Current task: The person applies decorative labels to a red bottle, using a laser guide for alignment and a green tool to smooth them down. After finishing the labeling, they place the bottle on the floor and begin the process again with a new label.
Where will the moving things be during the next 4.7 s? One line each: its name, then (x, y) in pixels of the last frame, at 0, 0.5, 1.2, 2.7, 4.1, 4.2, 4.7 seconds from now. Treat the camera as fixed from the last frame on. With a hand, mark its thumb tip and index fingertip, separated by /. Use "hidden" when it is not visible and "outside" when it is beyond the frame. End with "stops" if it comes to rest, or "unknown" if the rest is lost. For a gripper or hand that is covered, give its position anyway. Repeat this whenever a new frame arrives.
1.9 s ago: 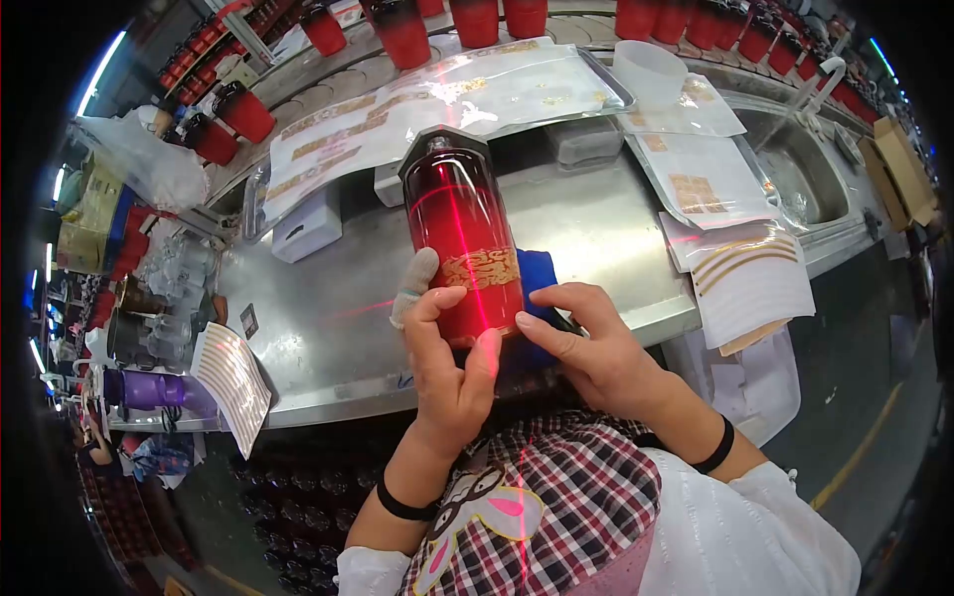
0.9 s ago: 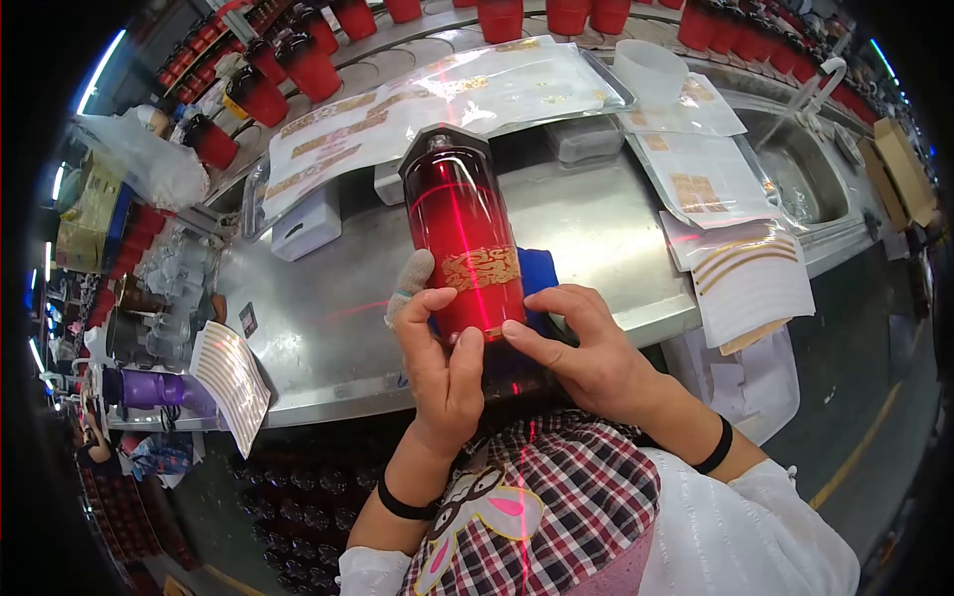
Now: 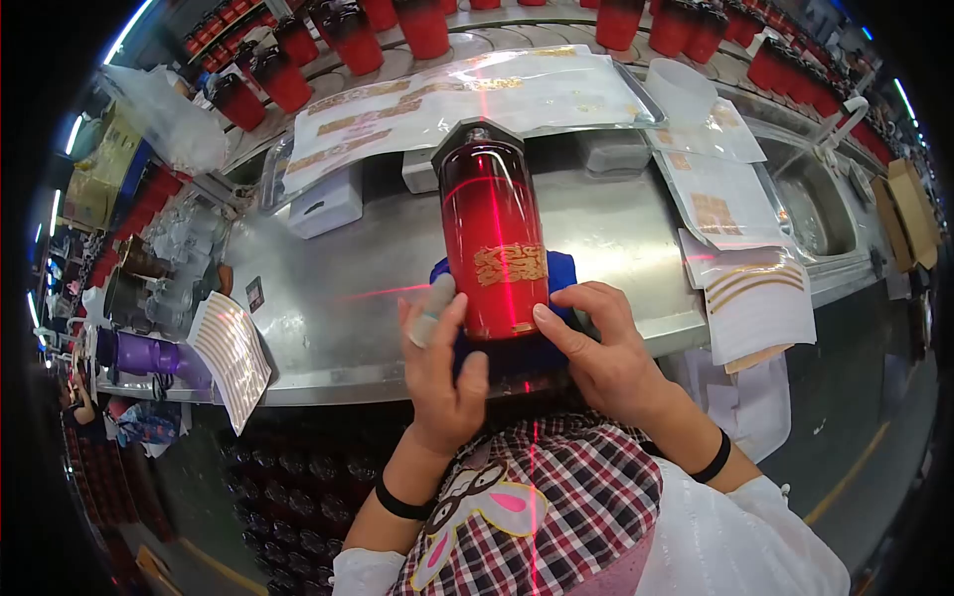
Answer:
green squeegee: (574, 319) (571, 319) (572, 320) (575, 321) (566, 348) stops
left hand: (476, 355)/(460, 296) (508, 368)/(481, 312) (497, 369)/(492, 322) (509, 365)/(543, 349) (502, 328)/(468, 256) stops
right hand: (574, 349)/(536, 312) (571, 350)/(535, 311) (571, 351)/(537, 311) (571, 355)/(538, 310) (570, 343)/(563, 309) stops

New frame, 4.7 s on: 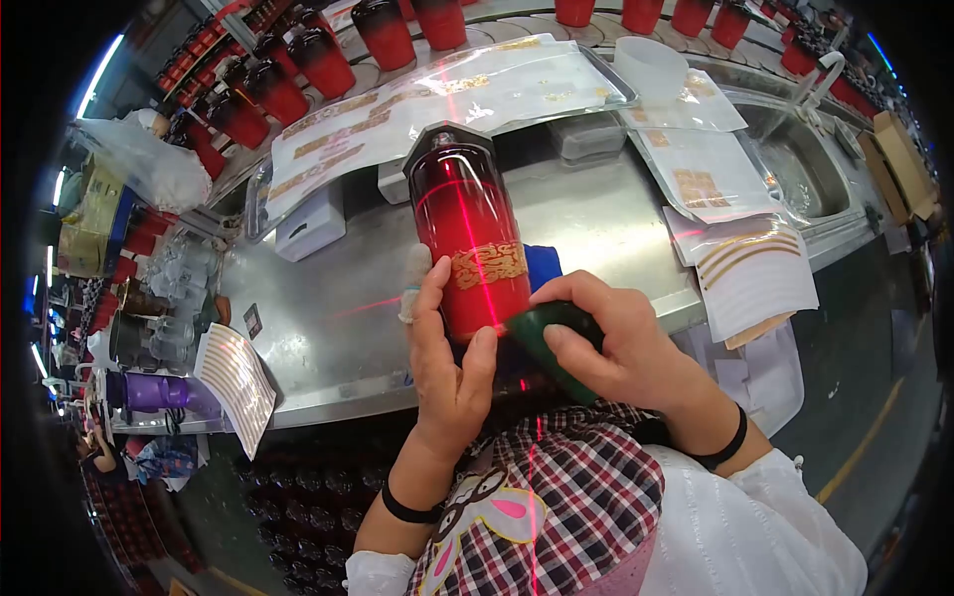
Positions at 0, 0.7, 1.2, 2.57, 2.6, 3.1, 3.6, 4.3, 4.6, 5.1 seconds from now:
left hand: (484, 330)/(442, 263) (483, 328)/(441, 262) (484, 331)/(441, 261) (480, 328)/(439, 260) (481, 328)/(439, 260) (484, 323)/(438, 260) (485, 322)/(436, 258) (470, 358)/(434, 314) (490, 376)/(505, 353) (462, 374)/(477, 355)
right hand: (556, 334)/(546, 301) (545, 331)/(534, 301) (547, 329)/(533, 303) (559, 328)/(549, 298) (559, 329)/(549, 299) (549, 338)/(539, 306) (548, 335)/(538, 305) (554, 332)/(544, 300) (555, 332)/(545, 301) (555, 317)/(555, 282)

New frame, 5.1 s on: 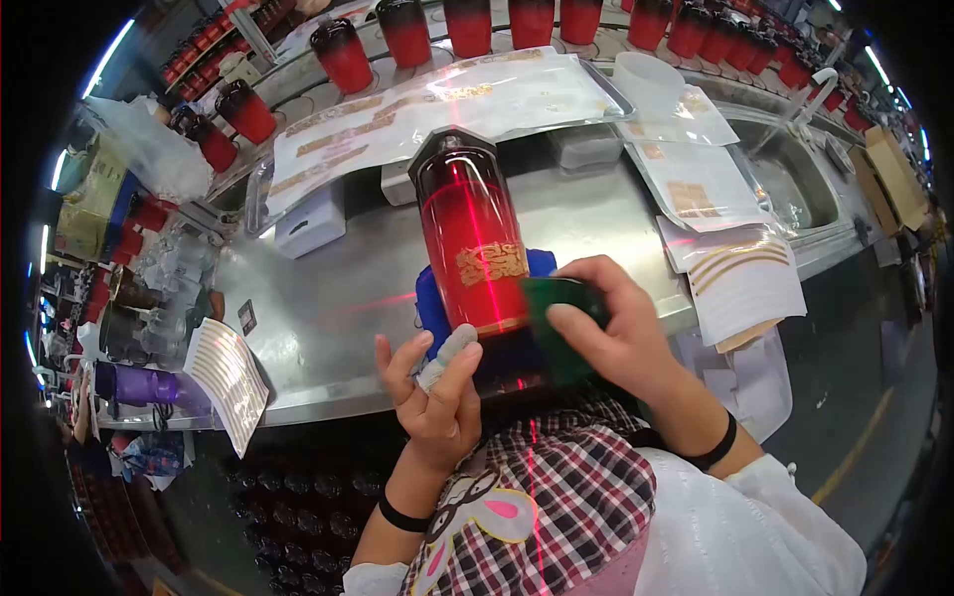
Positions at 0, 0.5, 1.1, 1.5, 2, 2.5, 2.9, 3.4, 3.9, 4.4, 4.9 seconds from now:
red and black bottle: (471, 238) (470, 236) (473, 234) (472, 233) (475, 238) (491, 235) (487, 235) (492, 233) (522, 220) stops
green squeegee: (560, 323) (545, 317) (550, 318) (551, 315) (556, 312) hidden hidden hidden hidden (805, 150) (789, 152)
square gold decal: hidden hidden hidden hidden hidden hidden hidden hidden (732, 181) (744, 181) (746, 168)
square gold decal: hidden hidden hidden hidden hidden (721, 177) (721, 177) (741, 169) (748, 169) (824, 156) (818, 166)
left hand: (463, 370)/(479, 350) (495, 330)/(458, 274) (512, 321)/(469, 249) (509, 316)/(451, 241) (502, 328)/(424, 257) (504, 328)/(433, 255) (500, 328)/(421, 261) (501, 327)/(425, 263) (516, 340)/(453, 265) (674, 156)/(672, 175) (731, 167)/(727, 172)
right hand: (556, 314)/(556, 281) (540, 308)/(549, 284) (544, 305)/(552, 284) (545, 306)/(553, 287) (551, 311)/(557, 287) (759, 205)/(734, 183) (734, 207)/(712, 188) (746, 179)/(752, 179) (755, 153)/(755, 154) (780, 149)/(783, 150) (790, 163)/(794, 168)

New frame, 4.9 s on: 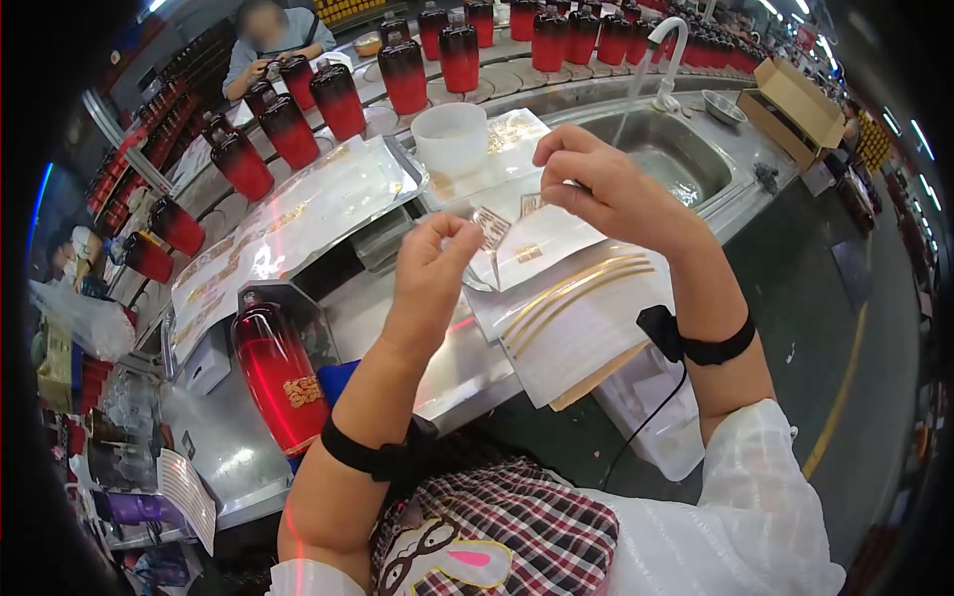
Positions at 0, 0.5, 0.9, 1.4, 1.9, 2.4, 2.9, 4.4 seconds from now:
green squeegee: (538, 182) (531, 189) (527, 193) (544, 175) (553, 168) (559, 173) (530, 185) (287, 321)
square gold decal: (489, 226) (479, 220) (493, 221) (498, 191) (515, 177) (521, 180) (480, 199) (257, 337)
square gold decal: (532, 206) (546, 221) stops
left hand: (475, 231)/(475, 237) (464, 228)/(461, 231) (478, 230)/(475, 209) (477, 218)/(490, 217) (469, 240)/(470, 235) (467, 285)/(475, 266) (474, 209)/(474, 216) (322, 445)/(239, 393)
right hand: (548, 193)/(560, 194) (556, 206)/(559, 197) (503, 219)/(505, 211) (506, 192)/(514, 189) (520, 179)/(524, 184) (525, 180)/(530, 180) (489, 200)/(501, 200) (269, 341)/(276, 331)

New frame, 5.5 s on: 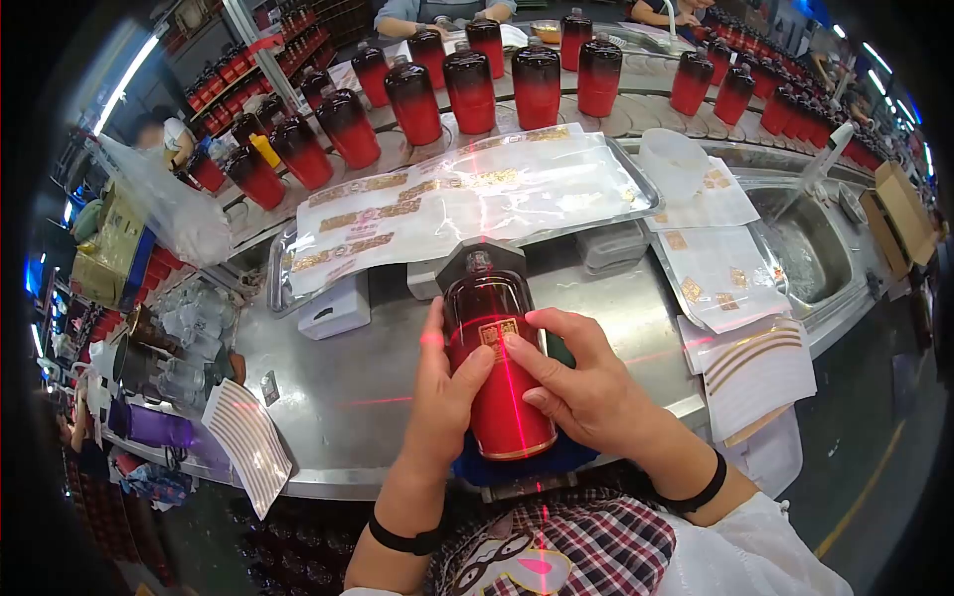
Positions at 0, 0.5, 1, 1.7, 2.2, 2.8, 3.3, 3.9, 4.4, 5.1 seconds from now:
red and black bottle: (499, 362) (498, 361) (499, 362) (498, 360) (499, 362) (486, 359) (493, 361) (500, 365) (495, 380) outside
green squeegee: (559, 352) (553, 343) (556, 345) (557, 345) (539, 313) (485, 410) (503, 339) (540, 357) (474, 333) (438, 535)
square gold decal: (498, 335) (495, 331) (492, 338) (492, 333) (493, 332) (496, 332) (492, 333) (496, 336) (399, 524) outside
left hand: (484, 346)/(449, 296) (485, 344)/(455, 294) (459, 339)/(465, 285) (486, 336)/(457, 287) (489, 332)/(460, 288) (427, 335)/(434, 299) (440, 362)/(433, 310) (491, 313)/(484, 250) (476, 262)/(494, 264) outside
right hand: (527, 393)/(511, 340) (523, 387)/(509, 335) (528, 385)/(512, 327) (525, 385)/(509, 330) (535, 329)/(534, 285) (506, 404)/(490, 397) (529, 357)/(515, 343) (533, 360)/(535, 338) (500, 367)/(485, 357) (431, 548)/(412, 505)

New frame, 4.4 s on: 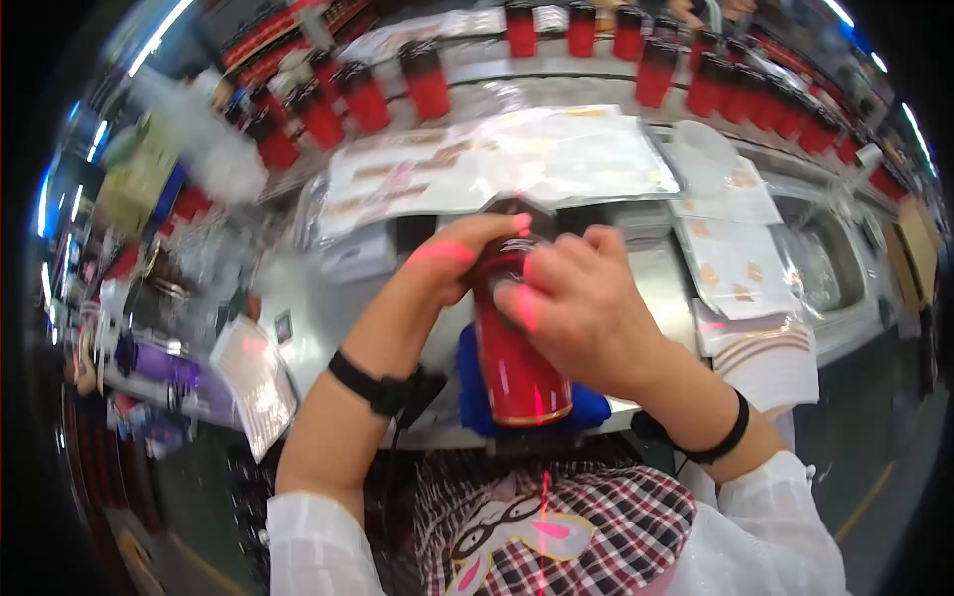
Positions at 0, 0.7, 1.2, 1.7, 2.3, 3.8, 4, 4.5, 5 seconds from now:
red and black bottle: (517, 335) (309, 588) outside (369, 582) (368, 594) hidden hidden hidden hidden
green squeegee: (507, 277) (449, 473) (386, 429) (384, 432) (400, 421) hidden hidden (644, 15) (647, 237)
square gold decal: (405, 467) (318, 590) hidden hidden hidden hidden hidden hidden hidden
red and black bottle: hidden hidden hidden hidden hidden (466, 53) (484, 52) (561, 61) (531, 266)
left hand: (513, 216)/(529, 222) (261, 594)/(255, 579) outside (352, 587)/(348, 592) outside unknown
right hand: (527, 315)/(516, 300) (440, 486)/(427, 437) (378, 428)/(365, 414) (377, 432)/(367, 417) (390, 418)/(382, 406) unknown

